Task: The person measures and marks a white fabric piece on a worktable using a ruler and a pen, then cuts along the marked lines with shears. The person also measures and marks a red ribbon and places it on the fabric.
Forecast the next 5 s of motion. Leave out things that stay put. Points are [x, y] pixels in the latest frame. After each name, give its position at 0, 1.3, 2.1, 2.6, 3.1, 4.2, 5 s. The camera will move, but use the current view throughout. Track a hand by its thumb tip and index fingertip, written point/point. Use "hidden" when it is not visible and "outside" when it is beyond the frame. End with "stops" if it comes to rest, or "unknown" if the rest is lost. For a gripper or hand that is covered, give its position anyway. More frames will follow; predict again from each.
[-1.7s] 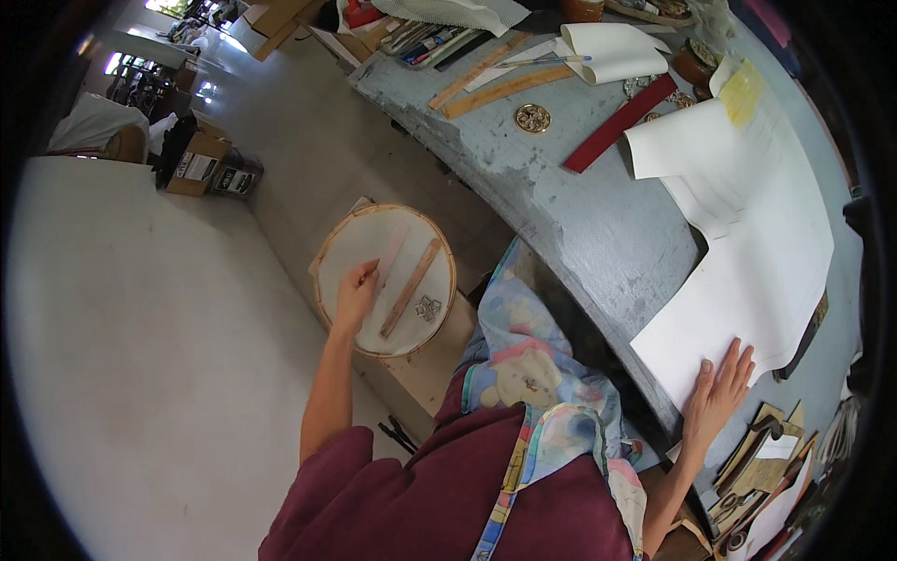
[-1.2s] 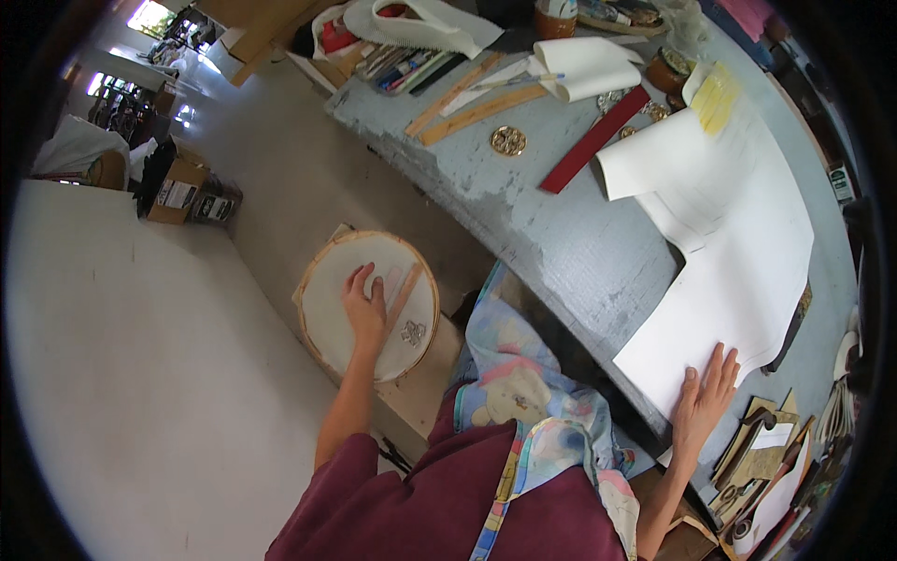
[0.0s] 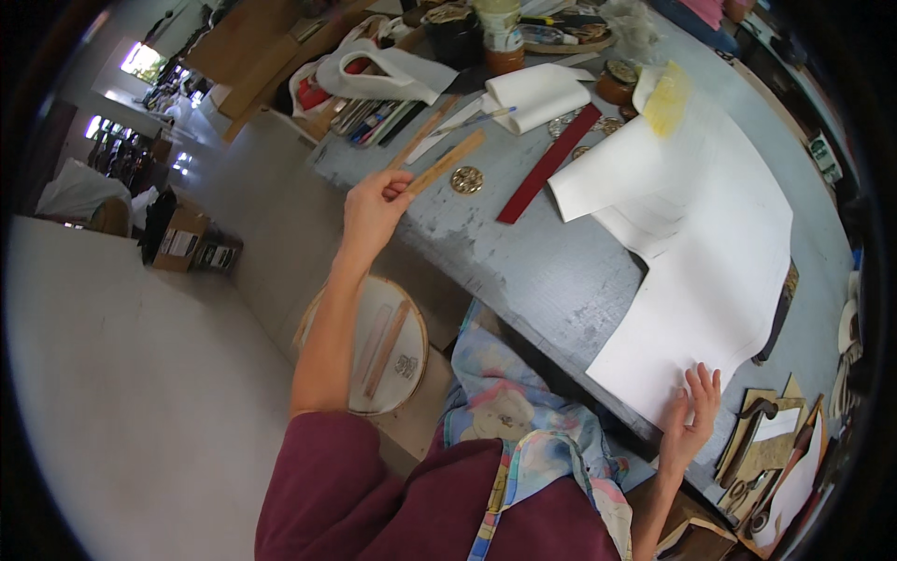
pinkish-tan template strip: [388, 349] [388, 349] [388, 349] [388, 349] [388, 349] [380, 345] [599, 395]
yellow-tan template strip: [440, 167] [379, 301] [389, 339] stops
long tan template strip: [423, 132] [423, 132] [411, 138] [362, 205] [378, 335] stops
left hand: [412, 195]/[408, 178] [367, 318]/[368, 316] [377, 174]/[374, 162] [334, 261]/[335, 250] [345, 328]/[340, 318] [377, 351]/[375, 344] [474, 347]/[461, 330]
right hand: [685, 395]/[690, 373] [688, 381]/[686, 360] [688, 389]/[685, 370] [682, 382]/[678, 364] [685, 379]/[681, 362] [685, 389]/[681, 368] [590, 422]/[601, 390]

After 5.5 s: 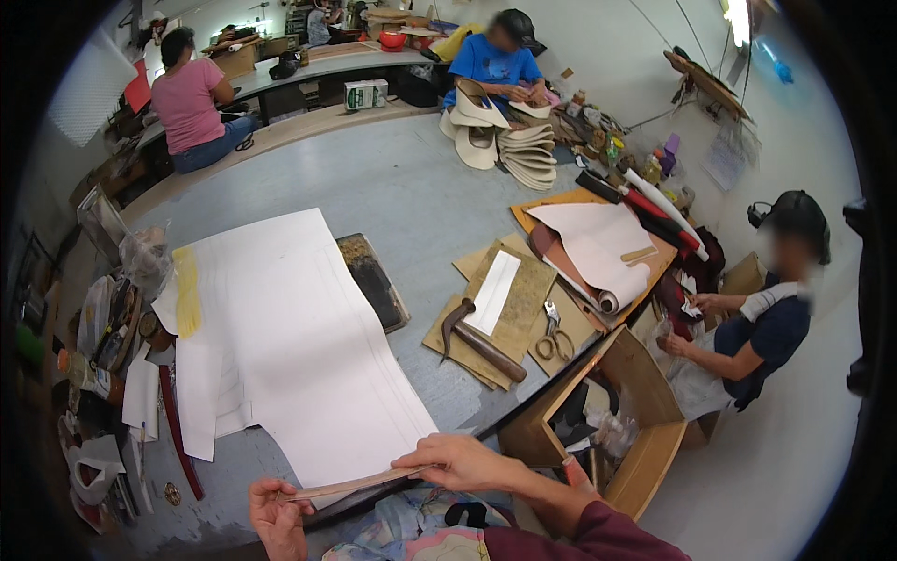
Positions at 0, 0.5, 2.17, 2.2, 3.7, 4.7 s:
pinkish-tan template strip: [357, 485] [391, 458] [361, 473] [361, 472] outside hidden
left hand: [291, 502]/[275, 482] [316, 494]/[311, 481] [323, 507]/[299, 473] [324, 507]/[299, 473] outside [202, 484]/[183, 466]
right hand: [414, 478]/[393, 464] [432, 456]/[420, 434] [448, 438]/[431, 421] [448, 438]/[432, 422] [296, 530]/[269, 530] [364, 437]/[348, 429]

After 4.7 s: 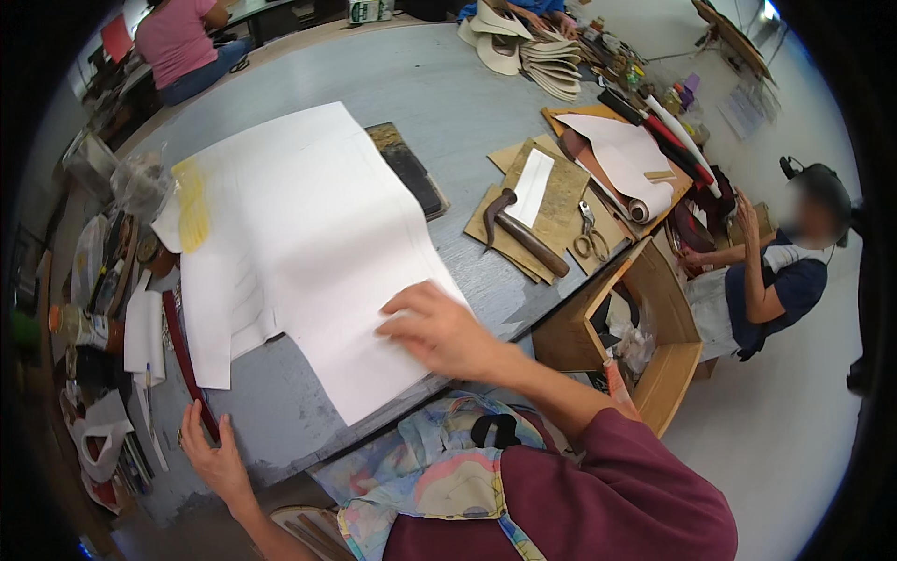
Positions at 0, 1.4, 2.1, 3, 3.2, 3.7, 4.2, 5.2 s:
dark red ribbon strip: [184, 365] [402, 332] [426, 356] [413, 368] [413, 369] [421, 366] [420, 366] [412, 370]
left hand: [217, 423]/[195, 406] [355, 401]/[349, 373] [358, 424]/[342, 389] [356, 427]/[331, 386] stops
right hand: [404, 337]/[387, 329] [440, 280]/[455, 227] [488, 307]/[491, 279] [498, 313]/[490, 294] [498, 313]/[490, 294] [493, 319]/[488, 301] [490, 319]/[485, 301] [487, 334]/[472, 311]

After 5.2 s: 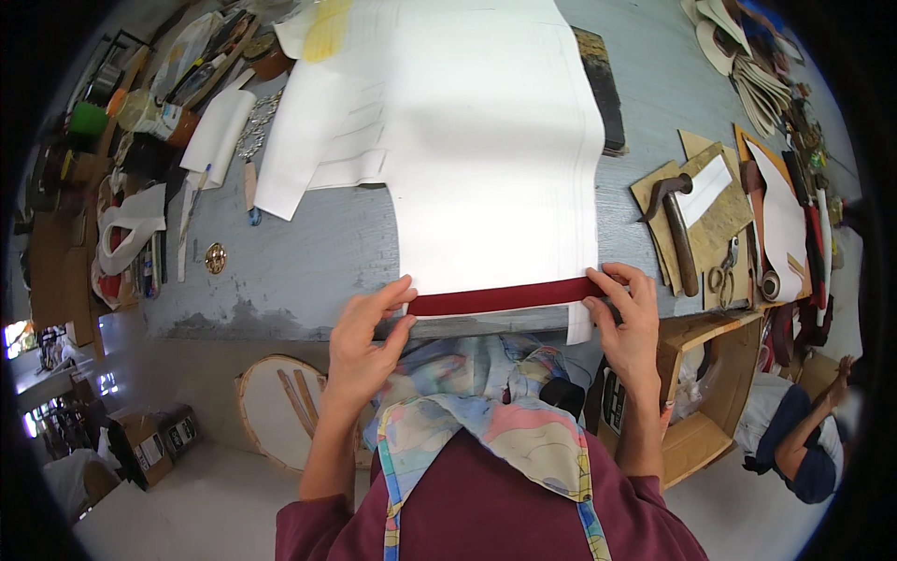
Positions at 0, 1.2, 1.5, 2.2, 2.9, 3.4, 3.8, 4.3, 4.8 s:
dark red ribbon strip: [506, 297] [507, 298] [507, 297] [509, 296] [507, 295] [499, 291] [475, 295] [514, 295] [523, 291]
ballpoint pen with blue end: [198, 191] [198, 191] [198, 191] [198, 191] [198, 191] [198, 191] [190, 175] [468, 232] [469, 284]
left hand: [408, 320]/[407, 276] [403, 330]/[424, 310] [460, 344]/[476, 311] [503, 348]/[515, 317] [513, 334]/[533, 295] [539, 328]/[536, 293] [532, 328]/[529, 308] [527, 341]/[534, 299] [528, 349]/[537, 313]
right hand: [592, 302]/[594, 272] [588, 302]/[591, 272] [588, 302]/[591, 272] [596, 301]/[598, 271] [591, 270]/[585, 242] [241, 204]/[225, 201] [199, 216]/[182, 216] [440, 237]/[427, 223] [444, 288]/[437, 287]

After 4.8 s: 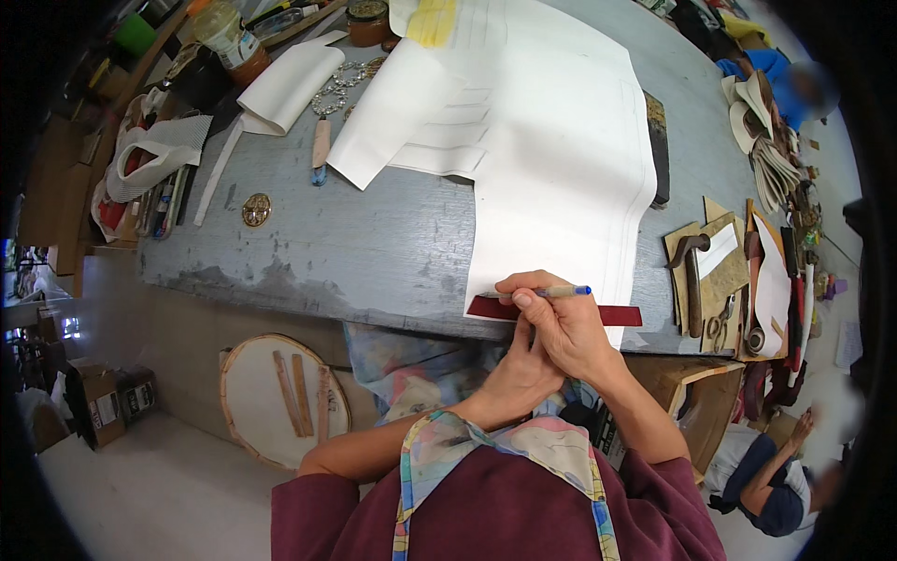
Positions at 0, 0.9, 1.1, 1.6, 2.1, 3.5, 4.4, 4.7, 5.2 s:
ballpoint pen with blue end: [540, 292] [608, 312] [635, 319] [659, 327] [546, 346] [649, 346] [670, 342] [665, 346] [656, 332]
left hand: [550, 366]/[565, 334] [540, 355]/[563, 321] [542, 348]/[564, 318] [526, 307]/[565, 314] [518, 301]/[562, 314] [513, 299]/[558, 314] [532, 316]/[564, 314] [537, 318]/[561, 308] [533, 343]/[569, 312]
right hand: [515, 291]/[501, 290] [586, 310]/[579, 305] [617, 310]/[608, 305] [641, 316]/[636, 310] [515, 346]/[510, 334] [632, 335]/[628, 330] [656, 331]/[646, 327] [653, 335]/[643, 333] [644, 322]/[633, 315]

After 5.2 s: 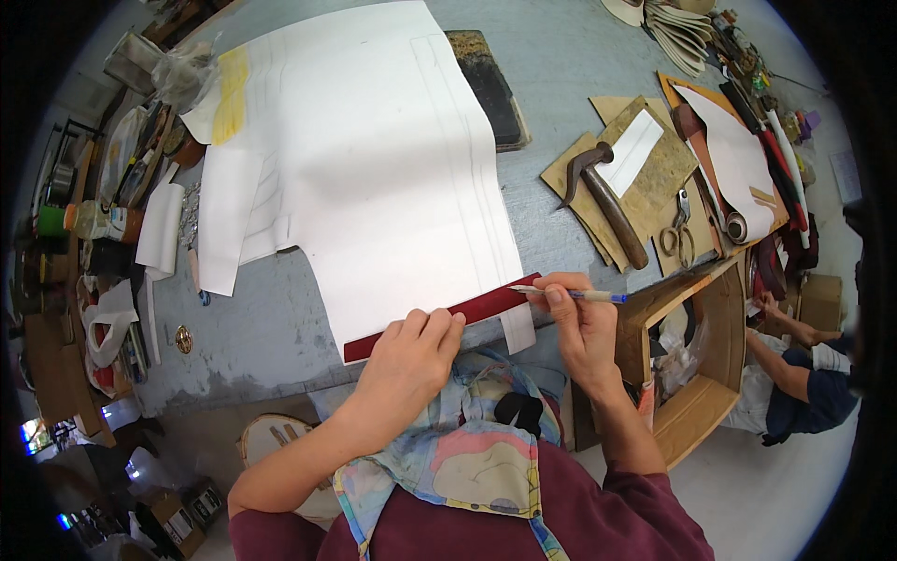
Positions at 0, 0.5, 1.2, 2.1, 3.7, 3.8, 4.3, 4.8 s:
dark red ribbon strip: [448, 317] [449, 319] [453, 318] [464, 311] [445, 318] [444, 319] [449, 315] [455, 253]
ballpoint pen with blue end: [569, 293] [578, 286] [439, 327] [397, 334] [472, 289] [529, 284] [623, 281] [624, 264]
left hand: [431, 359]/[456, 314] [438, 368]/[459, 317] [463, 378]/[468, 337] [483, 374]/[482, 343] [474, 360]/[470, 316] [463, 356]/[461, 318] [444, 335]/[452, 318] [421, 291]/[425, 255]
right hand: [550, 288]/[538, 282] [552, 278]/[548, 274] [415, 337]/[402, 320] [376, 346]/[369, 336] [452, 291]/[437, 279] [515, 280]/[495, 270] [617, 272]/[594, 266] [595, 277]/[579, 275]

